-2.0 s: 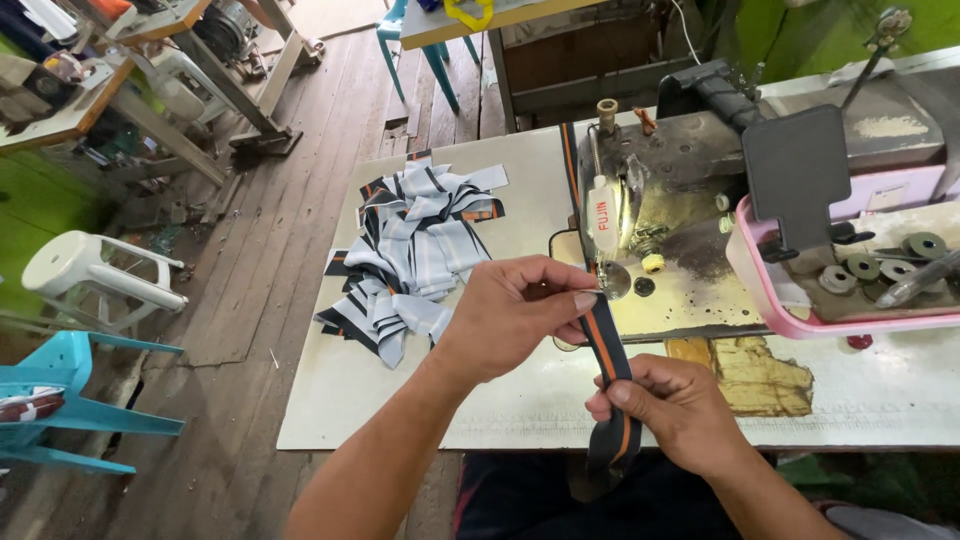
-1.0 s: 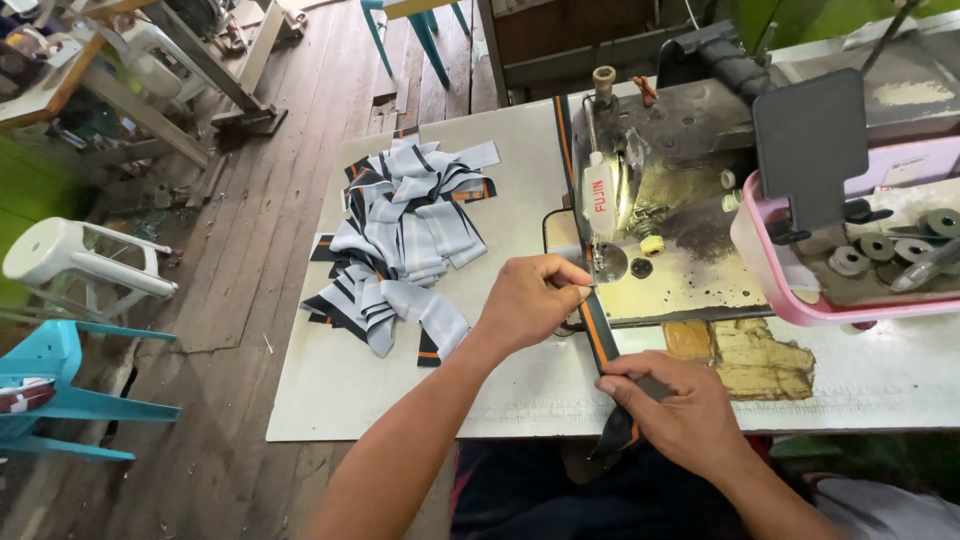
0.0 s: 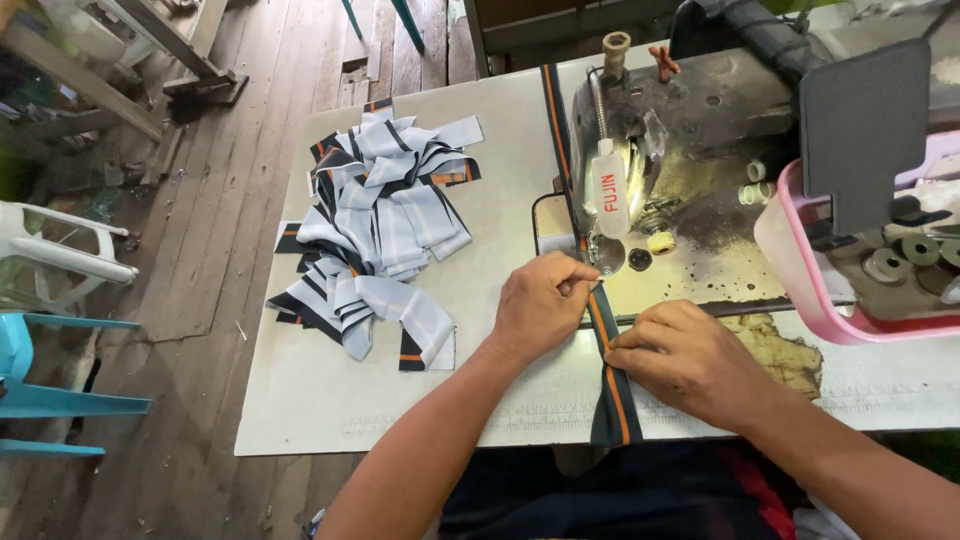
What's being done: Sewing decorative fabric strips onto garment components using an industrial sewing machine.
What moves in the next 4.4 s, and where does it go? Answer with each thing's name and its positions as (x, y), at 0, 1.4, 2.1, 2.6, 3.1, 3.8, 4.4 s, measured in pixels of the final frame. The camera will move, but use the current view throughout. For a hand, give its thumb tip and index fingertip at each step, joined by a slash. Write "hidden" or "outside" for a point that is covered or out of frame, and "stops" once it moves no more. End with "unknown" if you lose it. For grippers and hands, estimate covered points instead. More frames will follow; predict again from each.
left hand: (591, 281)/(600, 274) (595, 286)/(593, 264) (587, 279)/(588, 249) (590, 279)/(587, 252) (608, 322)/(595, 293) (599, 304)/(588, 275) (598, 301)/(588, 274)
right hand: (621, 361)/(611, 363) (627, 321)/(601, 315) (615, 340)/(606, 312) (618, 337)/(601, 309) (619, 336)/(602, 307) (615, 326)/(602, 283) (612, 328)/(600, 280)

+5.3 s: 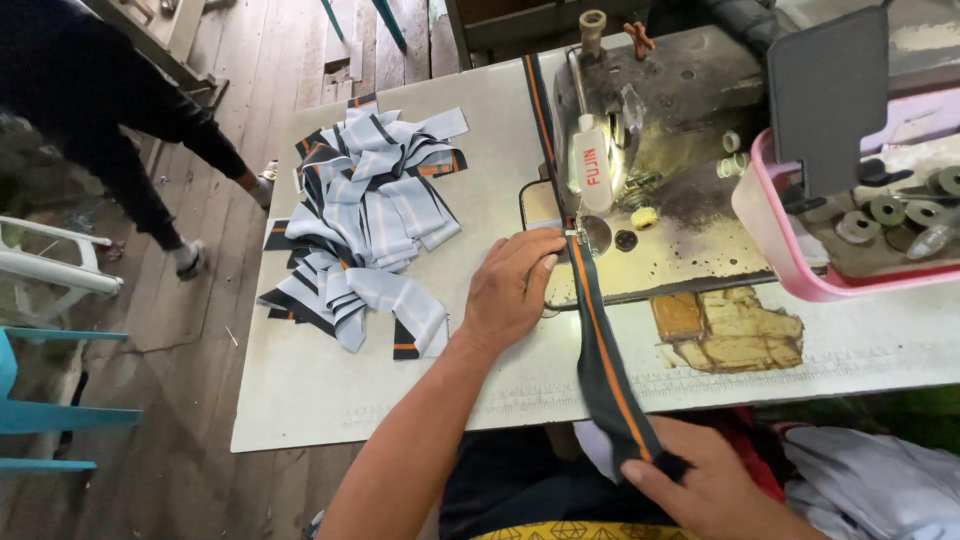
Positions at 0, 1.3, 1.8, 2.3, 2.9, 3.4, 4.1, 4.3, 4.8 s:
black fabric strip with orange stripe: (603, 357) (598, 351) (595, 333) (596, 323) (591, 309) (584, 301) (584, 312) (586, 318) (591, 339)
left hand: (547, 258)/(565, 243) (598, 317)/(582, 272) (601, 327)/(584, 273) (605, 326)/(584, 280) (590, 288)/(574, 250) (582, 252)/(566, 226) (548, 237)/(556, 222) (562, 246)/(563, 231) (580, 296)/(579, 262)
right hand: (627, 461)/(612, 437) (608, 467)/(612, 456) (609, 392)/(604, 363) (610, 388)/(605, 363) (598, 376)/(595, 318) (596, 340)/(587, 285) (632, 468)/(618, 451) (603, 447)/(609, 438) (597, 497)/(623, 504)

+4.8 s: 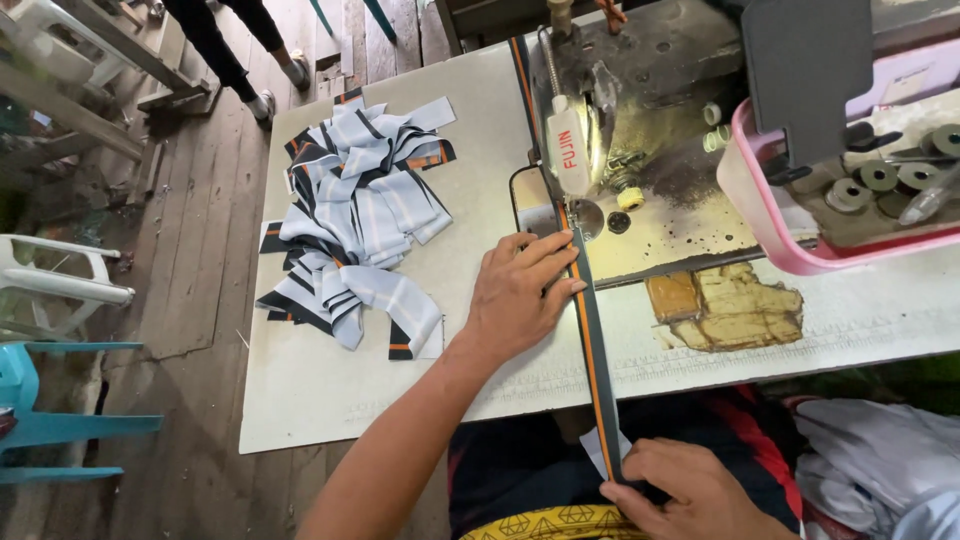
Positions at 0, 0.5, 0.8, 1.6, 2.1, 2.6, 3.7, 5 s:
black fabric strip with orange stripe: (590, 327) (589, 327) (587, 315) (588, 294) (590, 291) (590, 288) (584, 286) (576, 269)
left hand: (577, 283)/(575, 249) (597, 306)/(575, 244) (593, 318)/(576, 266) (598, 325)/(581, 269) (594, 320)/(584, 277) (593, 303)/(583, 262) (569, 232)/(565, 203) (551, 227)/(549, 190)
right hand: (602, 485)/(629, 490) (606, 466)/(605, 465) (605, 476)/(595, 475) (611, 379)/(607, 352) (613, 382)/(608, 350) (604, 382)/(606, 337) (595, 304)/(583, 257) (602, 270)/(603, 275)

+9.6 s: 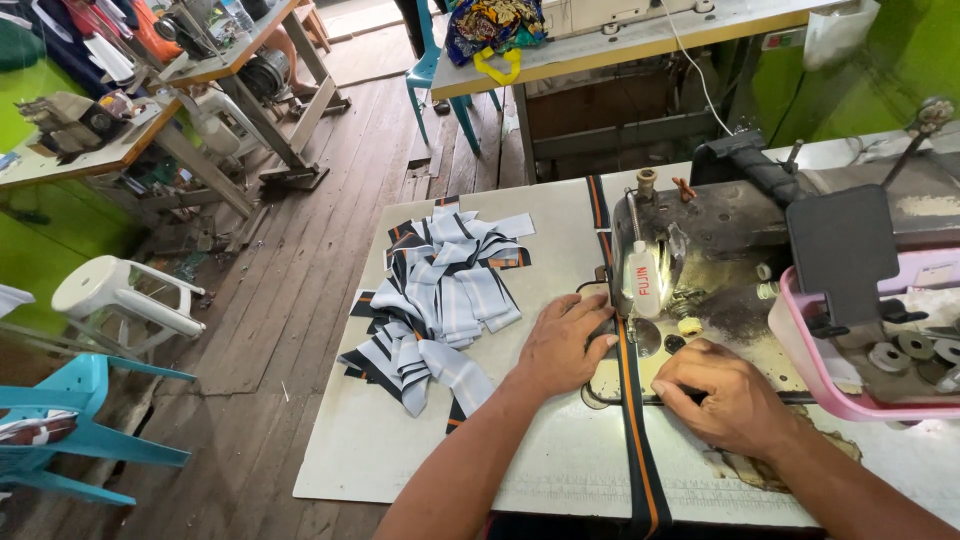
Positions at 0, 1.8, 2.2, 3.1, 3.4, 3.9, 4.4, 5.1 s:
black fabric strip with orange stripe: (630, 384) (631, 402) (654, 411) (640, 441) (638, 442) (635, 428) (635, 415) (632, 402)
left hand: (612, 336)/(613, 309) (617, 340)/(613, 315) (611, 341)/(614, 312) (630, 407)/(626, 373) (635, 429)/(628, 382) (638, 452)/(628, 393) (635, 441)/(631, 397) (645, 474)/(628, 395)

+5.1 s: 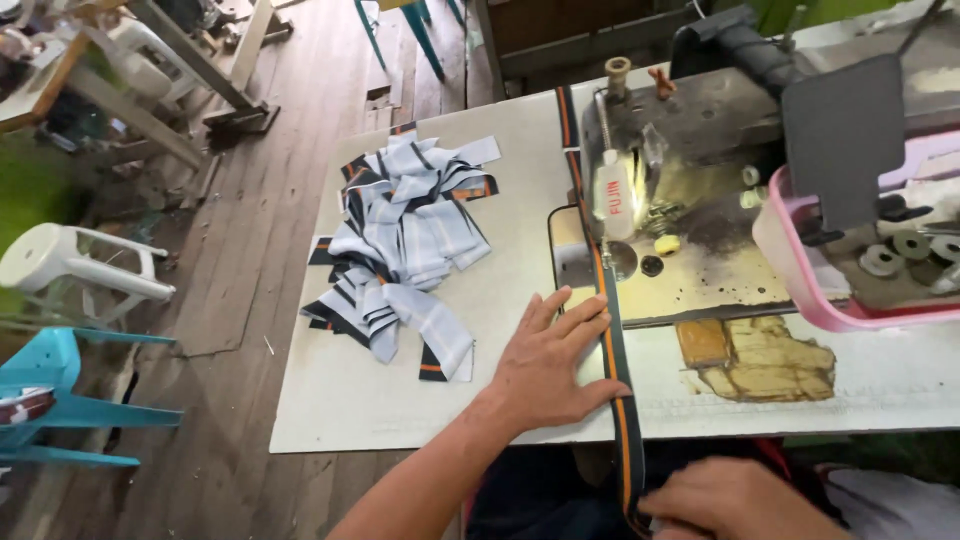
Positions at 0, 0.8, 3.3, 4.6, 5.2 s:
left hand: (628, 392)/(610, 315) (630, 382)/(611, 310) (611, 292)/(601, 277) (612, 334)/(608, 302) (629, 378)/(610, 315)
right hand: (653, 535)/(641, 513) (624, 427)/(628, 375) unknown

